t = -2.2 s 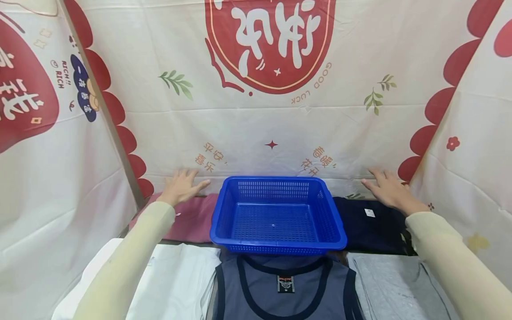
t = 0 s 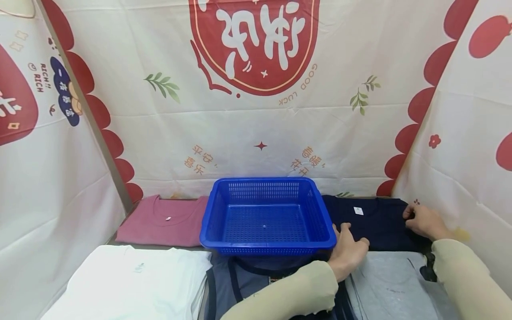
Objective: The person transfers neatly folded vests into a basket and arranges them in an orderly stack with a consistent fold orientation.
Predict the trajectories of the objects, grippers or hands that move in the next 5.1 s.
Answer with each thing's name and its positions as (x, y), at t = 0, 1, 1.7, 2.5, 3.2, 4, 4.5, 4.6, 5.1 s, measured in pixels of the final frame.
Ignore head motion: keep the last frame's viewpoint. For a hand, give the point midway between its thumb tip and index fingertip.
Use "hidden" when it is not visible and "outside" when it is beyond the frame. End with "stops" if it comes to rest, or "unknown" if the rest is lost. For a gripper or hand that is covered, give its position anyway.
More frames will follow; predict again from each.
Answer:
navy folded vest: (373, 223) (379, 225) (383, 224) (369, 198) (295, 201) (268, 201) (268, 203) stops
left hand: (367, 231) (349, 223) (364, 220) (352, 197) (260, 192) (228, 199) (228, 202) stops
right hand: (416, 220) (421, 218) (421, 215) (406, 187) (350, 185) (323, 193) stops

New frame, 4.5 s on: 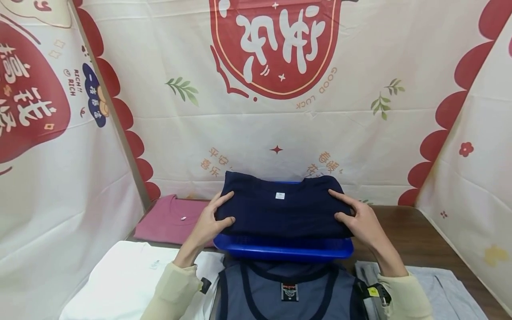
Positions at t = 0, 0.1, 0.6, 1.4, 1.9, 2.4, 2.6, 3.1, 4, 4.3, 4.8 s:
navy folded vest: (284, 208) (284, 208) (284, 211) (283, 215) (282, 217) (282, 217) (282, 218) (280, 219) (282, 221) stops
left hand: (243, 205) (243, 205) (245, 207) (246, 208) (248, 209) (249, 209) (249, 210) (247, 212) (249, 215) stops
right hand: (340, 201) (340, 202) (339, 200) (336, 206) (335, 207) (334, 206) (332, 207) (331, 210) (332, 212) stops

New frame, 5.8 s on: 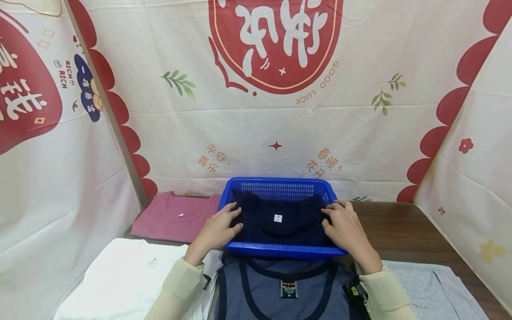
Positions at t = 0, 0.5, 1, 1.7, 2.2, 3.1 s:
left hand: (250, 216) (252, 216) (254, 225) (254, 220) (256, 210) (327, 255)
right hand: (331, 214) (328, 214) (322, 228) (323, 228) (321, 224) (366, 223)

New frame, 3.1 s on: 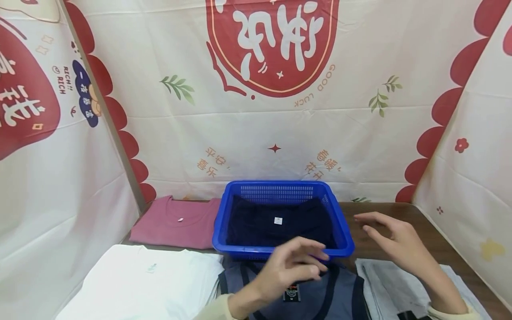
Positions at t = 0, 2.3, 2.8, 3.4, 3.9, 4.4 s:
light gray folded vest: (406, 292) hidden hidden (424, 276) (409, 260) (366, 235)

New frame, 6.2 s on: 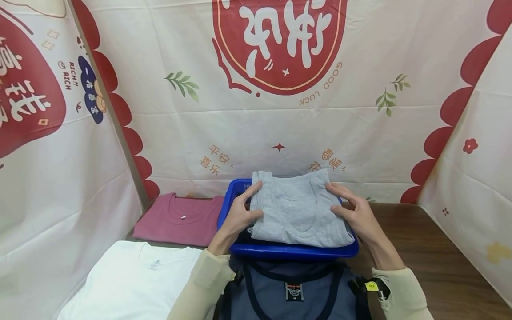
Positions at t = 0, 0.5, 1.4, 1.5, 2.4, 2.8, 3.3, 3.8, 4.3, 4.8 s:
light gray folded vest: (297, 209) (292, 208) (289, 210) (289, 210) (288, 213) (288, 214) (287, 214) (287, 215) stops
left hand: (271, 197) (267, 199) (266, 202) (266, 202) (267, 204) (267, 205) (266, 206) (266, 207) stops
right hand: (337, 195) (332, 196) (327, 198) (327, 199) (323, 200) (322, 202) (322, 203) (323, 205) (321, 207) (321, 210)

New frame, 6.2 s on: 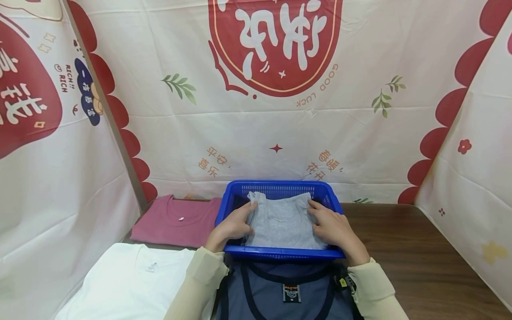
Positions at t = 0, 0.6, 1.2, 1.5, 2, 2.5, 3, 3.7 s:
left hand: (263, 216) (263, 217) (265, 223) (268, 226) (266, 234) (270, 218) (269, 204) (247, 228)
right hand: (317, 216) (316, 225) (317, 227) (317, 226) (318, 236) (313, 221) (319, 212) (360, 243)

